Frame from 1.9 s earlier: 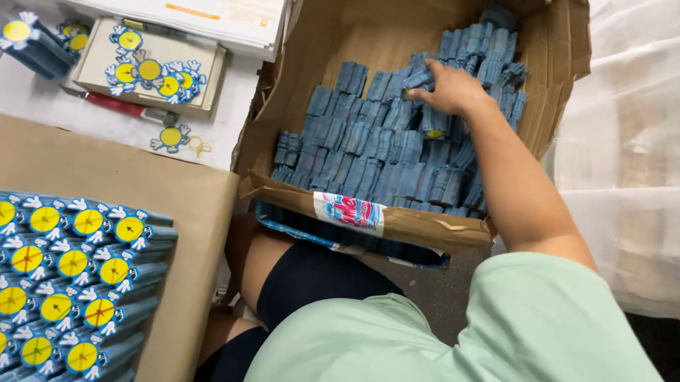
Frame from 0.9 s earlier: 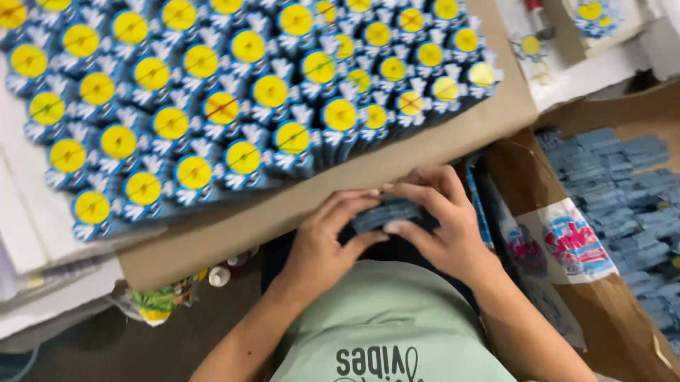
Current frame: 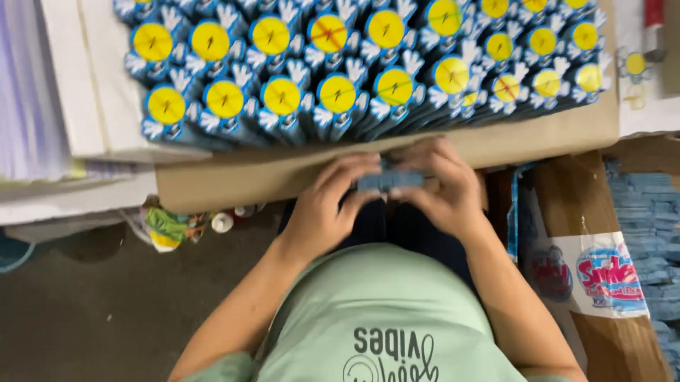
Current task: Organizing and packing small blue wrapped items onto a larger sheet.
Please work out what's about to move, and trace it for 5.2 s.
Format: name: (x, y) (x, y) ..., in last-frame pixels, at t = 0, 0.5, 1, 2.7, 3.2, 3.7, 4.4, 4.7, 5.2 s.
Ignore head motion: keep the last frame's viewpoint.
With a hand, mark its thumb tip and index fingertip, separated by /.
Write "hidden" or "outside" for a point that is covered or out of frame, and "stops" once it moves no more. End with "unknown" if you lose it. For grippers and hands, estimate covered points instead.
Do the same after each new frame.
bundle of blue cutouts with yellow face: (389, 179) (388, 185) (385, 192) (329, 189) (331, 186) (332, 181) (354, 199) (350, 195) (355, 212)
left hand: (374, 201)/(375, 178) (380, 205)/(379, 182) (378, 206)/(374, 179) (327, 207)/(308, 173) (329, 203)/(305, 172) (336, 200)/(310, 168) (351, 219)/(341, 183) (346, 220)/(334, 183) (348, 237)/(337, 187)

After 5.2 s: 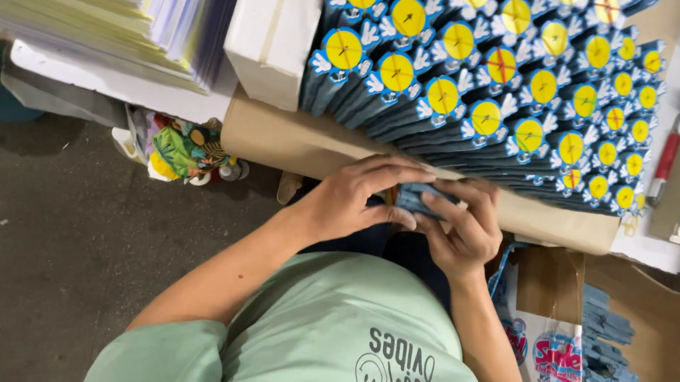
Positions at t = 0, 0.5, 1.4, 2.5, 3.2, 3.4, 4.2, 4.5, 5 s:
bundle of blue cutouts with yellow face: (422, 198) (418, 175) (406, 189) (564, 233) (578, 68) (569, 65) (555, 67) stops
left hand: (409, 216)/(426, 168) (405, 198)/(419, 163) (389, 207)/(407, 151) (538, 248)/(542, 231) (501, 268)/(490, 250) (501, 270)/(491, 251) outside/(650, 150) outside (639, 81)/(659, 45)
right hand: (410, 205)/(424, 185) (418, 196)/(427, 181) (398, 242)/(449, 179) (551, 239)/(667, 243) (629, 82)/(613, 73) (619, 89)/(626, 67) (676, 57)/(651, 43) (666, 18)/outside (652, 28)/(627, 8)

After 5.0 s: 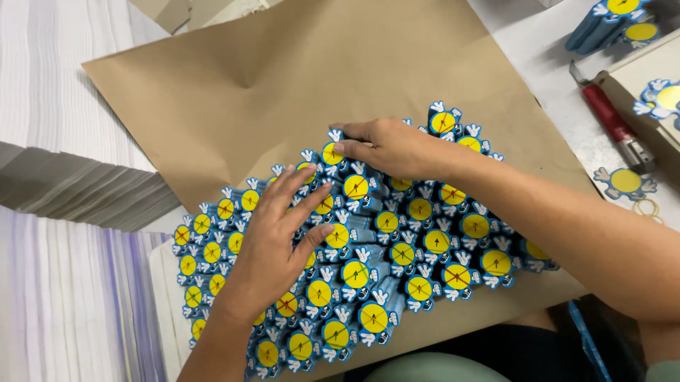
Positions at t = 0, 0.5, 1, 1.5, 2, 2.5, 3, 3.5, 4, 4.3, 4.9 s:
left hand: (331, 227)/(327, 186) (322, 238)/(318, 195) outside outside outside (387, 376)/(363, 341) outside/(377, 358) outside/(409, 378) outside outside/(399, 375) outside/(412, 363)
right hand: (337, 149)/(334, 130) (344, 157)/(341, 129) (373, 337)/(350, 286) outside (479, 364)/(477, 339) (466, 315)/(466, 295) (484, 292)/(487, 272) (451, 330)/(459, 298) (415, 362)/(401, 337) (405, 359)/(392, 336) (411, 353)/(394, 328)

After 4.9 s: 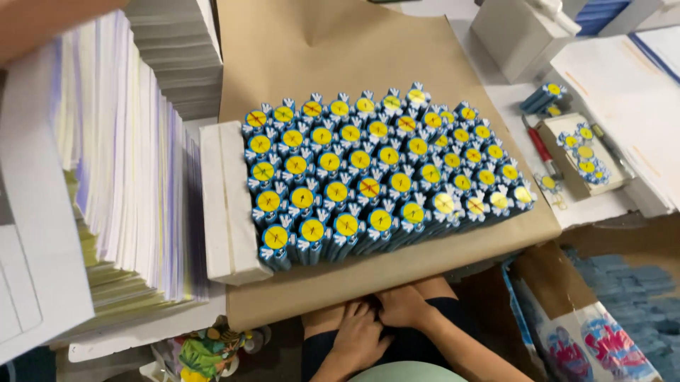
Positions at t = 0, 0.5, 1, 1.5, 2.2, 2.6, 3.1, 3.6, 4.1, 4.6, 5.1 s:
bundle of blue cutouts: hidden hidden hidden hidden (652, 282) (614, 280) (661, 266) (517, 257) (441, 255) (433, 258) (436, 260)
left hand: (392, 341)/(386, 312) (393, 297)/(390, 286) (402, 278)/(396, 266) (404, 289)/(402, 277) (437, 300)/(437, 284) (481, 296)/(473, 281) (512, 299)/(509, 286) (513, 273)/(505, 242) (437, 271)/(428, 251) (423, 273)/(416, 256) (424, 277)/(419, 260)
right hand: (380, 309)/(368, 287) (410, 286)/(403, 268) (466, 281)/(465, 276) (542, 306)/(523, 276) (650, 288)/(653, 285) (592, 273)/(625, 271) (653, 255)/(661, 249) (521, 275)/(511, 250) (449, 270)/(446, 247) (444, 270)/(444, 250) (442, 275)/(436, 248)

